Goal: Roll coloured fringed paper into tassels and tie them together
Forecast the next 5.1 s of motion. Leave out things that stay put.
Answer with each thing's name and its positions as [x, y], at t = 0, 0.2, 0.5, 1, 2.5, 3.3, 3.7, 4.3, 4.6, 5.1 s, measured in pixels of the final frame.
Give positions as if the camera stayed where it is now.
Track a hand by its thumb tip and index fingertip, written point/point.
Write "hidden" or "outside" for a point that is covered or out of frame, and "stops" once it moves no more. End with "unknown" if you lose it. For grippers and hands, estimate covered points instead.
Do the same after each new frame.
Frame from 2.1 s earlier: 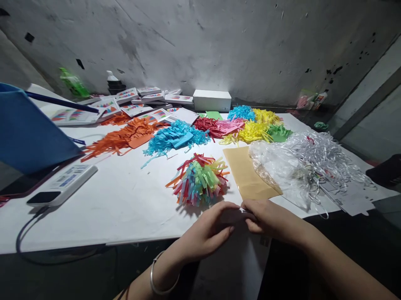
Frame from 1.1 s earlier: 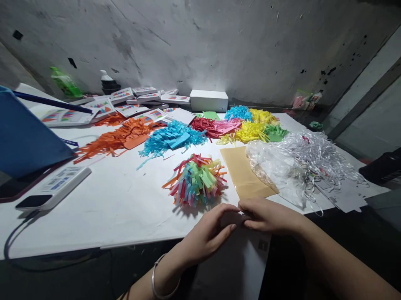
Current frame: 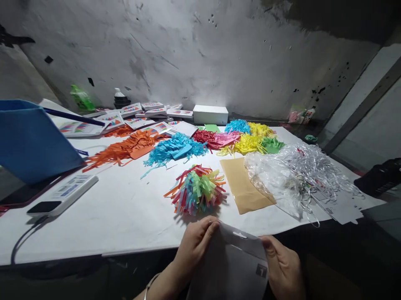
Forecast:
white printed packaging box: [229, 265] [229, 274] [210, 286] [140, 272] [180, 257] [166, 260] [215, 259] [196, 284] stops
glossy tan sticker sheet: [244, 184] [244, 184] [244, 184] [242, 208] [237, 210] [240, 223] [240, 208] stops
left hand: [220, 222]/[222, 233] [213, 224]/[218, 238] [191, 229]/[197, 221] [209, 243]/[221, 233] [226, 243]/[235, 239] [226, 239]/[234, 235] [221, 204]/[221, 210] [218, 207]/[216, 214] stops
right hand: [262, 240]/[258, 261] [272, 246]/[248, 255] [273, 268]/[243, 246] [242, 246]/[236, 238] [246, 232]/[241, 234] [257, 250]/[247, 247] [250, 258]/[251, 258] [221, 244]/[221, 251] [225, 245]/[221, 248] [225, 247]/[221, 247]

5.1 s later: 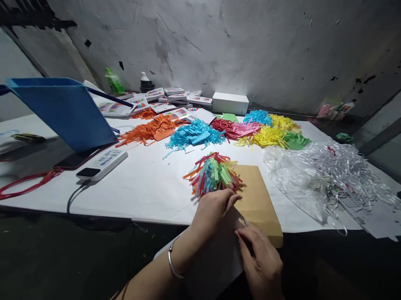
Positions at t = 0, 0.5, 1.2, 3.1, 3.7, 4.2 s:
white printed packaging box: [213, 260] [213, 261] [212, 261] [145, 194] [154, 190] [154, 182]
multicoloured paper tassel bundle: [214, 173] [214, 173] [214, 173] [214, 173] [218, 176] [206, 208]
left hand: [235, 197]/[235, 202] [232, 194]/[230, 200] [236, 198]/[234, 203] [71, 167]/[83, 163] [146, 220]/[166, 199] [163, 202]/[176, 186]
right hand: [243, 234]/[238, 233] [239, 244]/[238, 248] [241, 233]/[236, 234] [173, 218]/[167, 203] [211, 173]/[206, 162] [197, 225]/[185, 227]

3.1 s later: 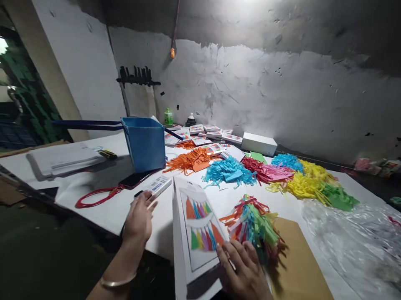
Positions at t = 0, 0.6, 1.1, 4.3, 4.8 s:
white printed packaging box: [197, 233] [197, 227] [202, 219] outside outside
multicoloured paper tassel bundle: [254, 227] [258, 224] [254, 268] hidden hidden
left hand: [147, 191]/[152, 188] [187, 263]/[208, 242] [209, 246]/[220, 228] outside/[228, 281] unknown
right hand: [223, 273]/[218, 251] [250, 218]/[245, 203] [245, 292]/[230, 290] unknown

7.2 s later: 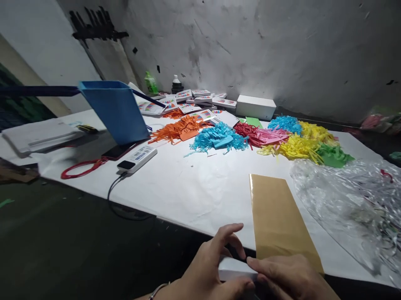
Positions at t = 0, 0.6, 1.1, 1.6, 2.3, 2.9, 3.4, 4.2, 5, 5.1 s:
white printed packaging box: [237, 273] [231, 278] [256, 275] [247, 272] [261, 280] [228, 262] [212, 227] [238, 271] [235, 268] [236, 268]
glossy tan sticker sheet: [281, 221] [281, 221] [281, 221] [281, 221] [281, 221] [281, 221] [276, 223] [262, 225] [267, 232] [266, 230]
left hand: [250, 289]/[242, 226] outside/[239, 231] [248, 275]/[256, 282] [266, 277]/[271, 287] [256, 267]/[264, 264] [225, 232]/[235, 236] [211, 195]/[210, 194] [254, 242]/[260, 247] [248, 237]/[253, 247] [250, 237]/[254, 246]

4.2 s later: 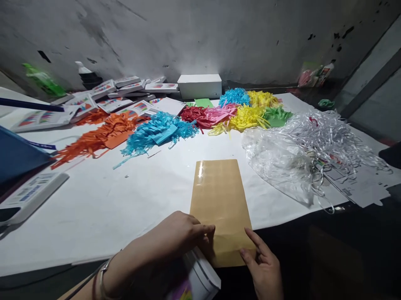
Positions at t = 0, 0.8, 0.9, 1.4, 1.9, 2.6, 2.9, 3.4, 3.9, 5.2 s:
white printed packaging box: [187, 279] [180, 281] [180, 280] [180, 283] [181, 286] [180, 283] [180, 283] [181, 283] hidden outside
glossy tan sticker sheet: [221, 210] [225, 215] [225, 213] [216, 209] [216, 204] [217, 205] [217, 205] [218, 206] hidden [187, 234]
left hand: [206, 236]/[215, 236] [197, 235]/[205, 242] [198, 235]/[206, 240] [201, 235]/[210, 236] stops
right hand: [241, 248]/[243, 230] [254, 248]/[256, 230] [252, 247]/[255, 231] [236, 238]/[229, 226] [222, 236]/[213, 235] [238, 231]/[230, 236] [236, 234]/[229, 238] [241, 245]/[229, 242] [258, 274]/[257, 273] [144, 293]/[152, 292]

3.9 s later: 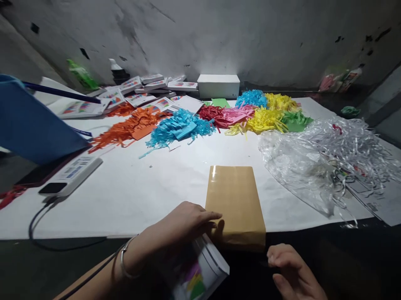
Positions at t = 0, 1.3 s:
right hand: [278, 272]/[277, 271] [176, 270]/[183, 270]

